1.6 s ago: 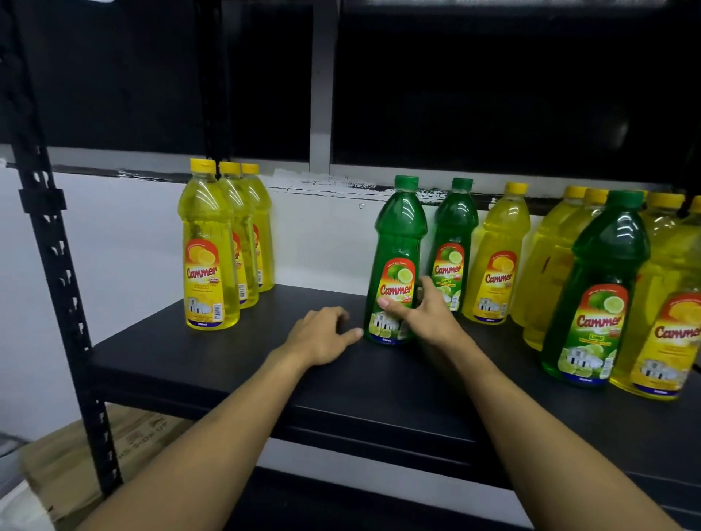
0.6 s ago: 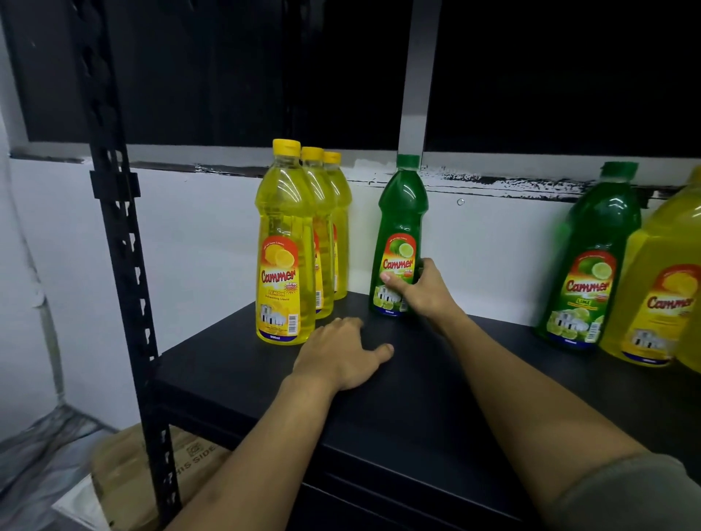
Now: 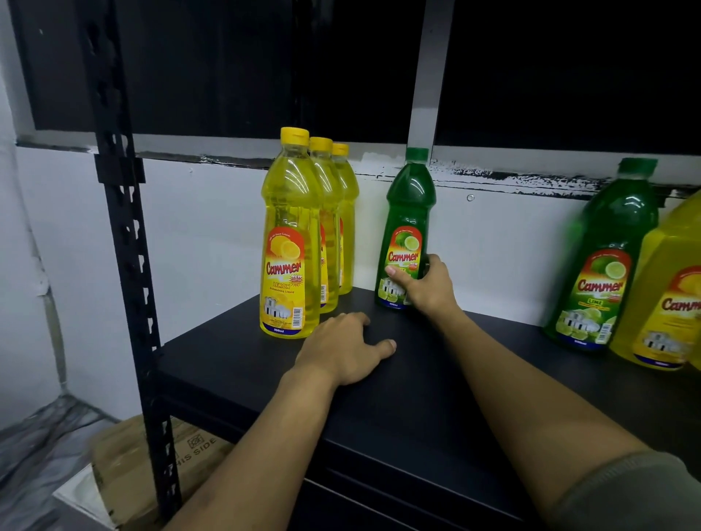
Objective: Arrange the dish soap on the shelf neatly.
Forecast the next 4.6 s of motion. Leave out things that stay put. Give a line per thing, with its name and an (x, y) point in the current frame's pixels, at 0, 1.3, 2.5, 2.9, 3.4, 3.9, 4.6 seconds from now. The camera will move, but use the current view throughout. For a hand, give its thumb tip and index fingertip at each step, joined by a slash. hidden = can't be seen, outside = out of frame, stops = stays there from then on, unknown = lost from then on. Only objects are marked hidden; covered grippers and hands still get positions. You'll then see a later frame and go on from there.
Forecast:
green dish soap bottle: (406, 230) (428, 218) stops
green dish soap bottle: (605, 256) (611, 250) (454, 255) (396, 242) (400, 241) stops
left hand: (395, 339)/(367, 316) (622, 323)/(577, 299) (412, 337)/(377, 311) (394, 309)/(369, 285) (411, 336)/(361, 282) (408, 328)/(360, 284) (406, 329)/(358, 284)
right hand: (387, 268)/(413, 261) (604, 286)/(648, 265) (433, 283)/(453, 268) (381, 271)/(390, 258) (387, 269)/(397, 261) (383, 268)/(395, 260) (380, 277)/(408, 278)

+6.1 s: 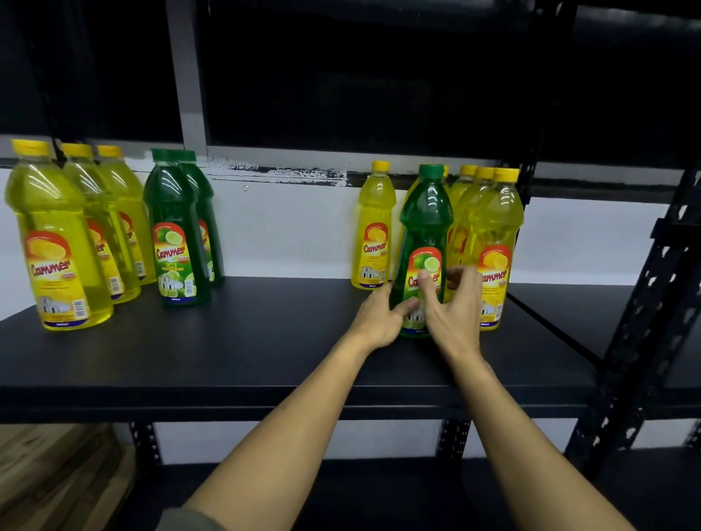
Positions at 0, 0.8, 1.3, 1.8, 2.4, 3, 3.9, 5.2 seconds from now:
green dish soap bottle: (423, 252) (215, 254) (146, 244) stops
yellow dish soap bottle: (373, 227) (373, 227) (373, 227) (373, 227) (373, 227) (373, 227) (373, 223) (272, 226)
left hand: (419, 296)/(393, 281) (213, 304)/(203, 289) (137, 294)/(134, 282) (146, 304)/(123, 289) (148, 306)/(121, 288) (179, 329)/(163, 328) (359, 286)/(348, 260) (274, 284)/(248, 274)
right hand: (424, 271)/(444, 272) (201, 290)/(223, 272) (130, 278)/(155, 261) (138, 275)/(161, 259) (128, 275)/(161, 264) (221, 322)/(244, 291) (345, 260)/(386, 238) (262, 251)/(280, 239)

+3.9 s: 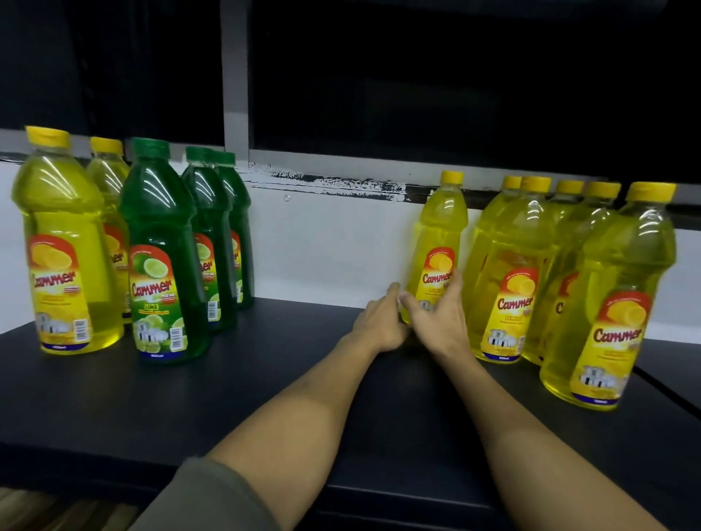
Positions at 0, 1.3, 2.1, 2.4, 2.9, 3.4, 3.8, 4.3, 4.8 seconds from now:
yellow dish soap bottle: (437, 247) (315, 244) (313, 239) stops
yellow dish soap bottle: (613, 298) (613, 298) (613, 298) (613, 298) (613, 298) (613, 298) (613, 298) (624, 302) (626, 315)
left hand: (414, 325)/(401, 290) (310, 313)/(281, 297) (316, 318)/(293, 301) (313, 322)/(288, 297) (308, 324)/(290, 306) (360, 359)/(336, 332) (538, 395)/(498, 365) (609, 376)/(562, 341) (613, 395)/(563, 344)
right hand: (400, 291)/(451, 267) (300, 272)/(321, 260) (299, 265)/(318, 259) (300, 267)/(325, 255) (300, 288)/(328, 275) (414, 352)/(425, 344) (618, 328)/(648, 337) (600, 330)/(616, 321) (593, 352)/(605, 332)

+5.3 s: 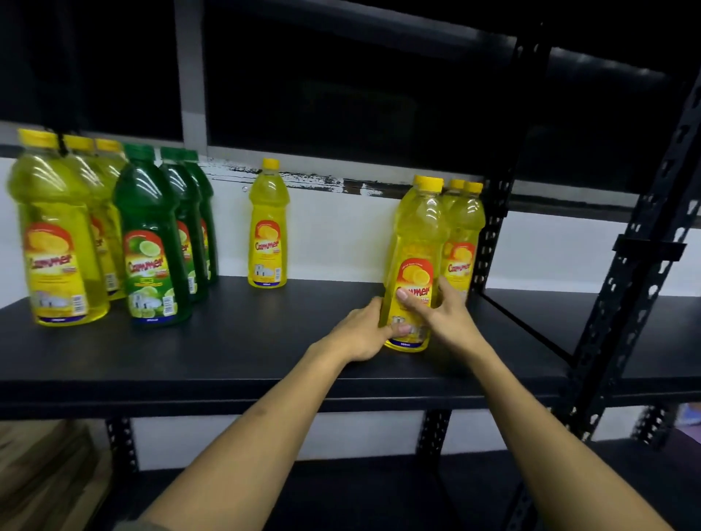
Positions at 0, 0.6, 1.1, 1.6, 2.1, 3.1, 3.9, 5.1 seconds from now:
yellow dish soap bottle: (416, 265) (285, 244) (268, 234) stops
yellow dish soap bottle: (418, 243) (418, 243) (418, 243) (418, 243) (418, 243) (418, 243) (420, 243) (371, 259)
left hand: (413, 324)/(394, 304) (281, 296)/(271, 289) (275, 292)/(256, 285) (276, 300)/(255, 278) (276, 303)/(253, 276) (263, 308)/(227, 259) (405, 297)/(386, 277) (363, 303)/(355, 290)
right hand: (401, 292)/(411, 275) (265, 269)/(284, 255) (251, 263)/(263, 252) (246, 257)/(262, 251) (249, 258)/(265, 250) (263, 259)/(291, 254) (406, 282)/(435, 265) (357, 286)/(368, 275)

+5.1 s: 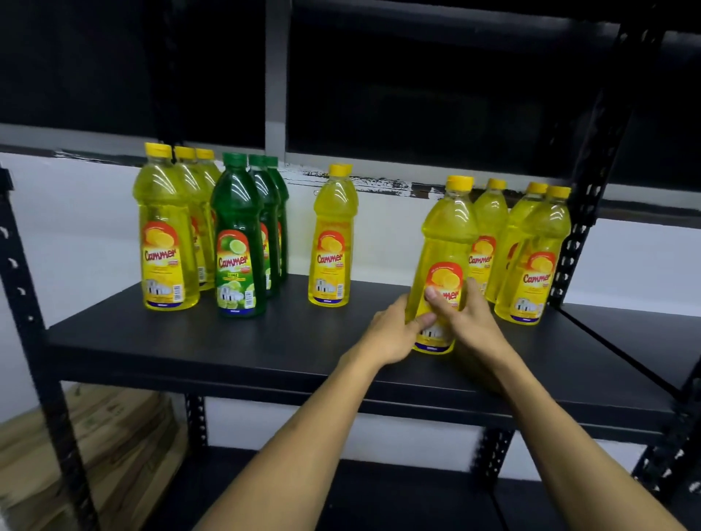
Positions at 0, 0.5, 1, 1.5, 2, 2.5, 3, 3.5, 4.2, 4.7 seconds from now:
yellow dish soap bottle: (444, 266) (339, 253) (326, 247) stops
yellow dish soap bottle: (538, 256) (538, 256) (538, 256) (538, 256) (538, 256) (538, 256) (539, 255) (519, 259) (430, 253) (397, 237)
left hand: (434, 311)/(425, 297) (340, 296)/(328, 286) (327, 289)/(318, 280) (329, 292)/(316, 284) (320, 311)/(300, 304) (446, 351)/(430, 331) (482, 326)/(463, 308) (502, 309)/(476, 281) (397, 331)/(383, 319) (396, 328)/(385, 310)
right hand: (429, 293)/(439, 282) (326, 282)/(338, 269) (316, 275)/(326, 263) (316, 276)/(326, 266) (345, 279)/(364, 273) (489, 302)/(516, 297) (521, 274)/(554, 276) (494, 285)/(514, 276) (412, 282)/(423, 270) (382, 262)/(395, 253)

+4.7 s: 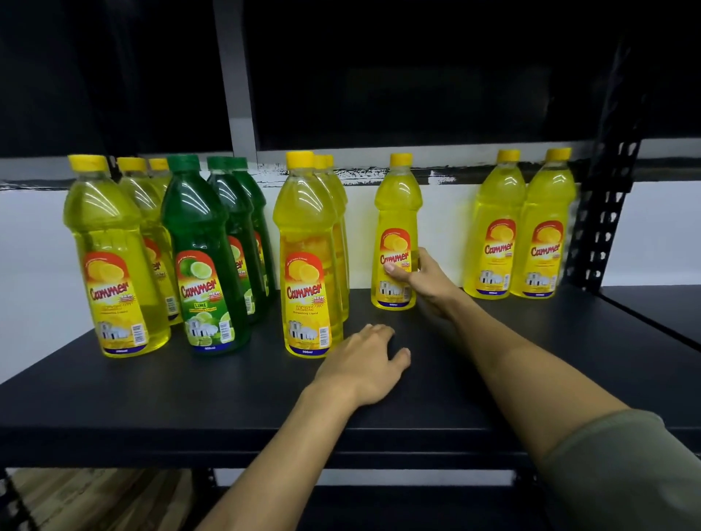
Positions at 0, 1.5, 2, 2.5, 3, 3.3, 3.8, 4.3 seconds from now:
yellow dish soap bottle: (396, 233) (408, 228) (431, 223) (431, 223) (431, 223) (431, 223) hidden hidden
yellow dish soap bottle: (496, 226) (496, 226) (496, 226) (494, 227) (443, 239) (414, 240) (405, 238) (404, 238)
left hand: (409, 346)/(393, 323) (408, 346)/(394, 324) (457, 321)/(441, 311) (461, 309)/(437, 294) (478, 295)/(420, 256) (417, 262)/(398, 258) (382, 251)/(386, 257) (381, 249)/(384, 256)
right hand: (383, 264)/(397, 253) (393, 249)/(412, 241) (477, 246)/(530, 226) (469, 250)/(517, 235) (427, 260)/(428, 248) (415, 271)/(408, 260) (402, 261)/(397, 260) (403, 263)/(394, 261)

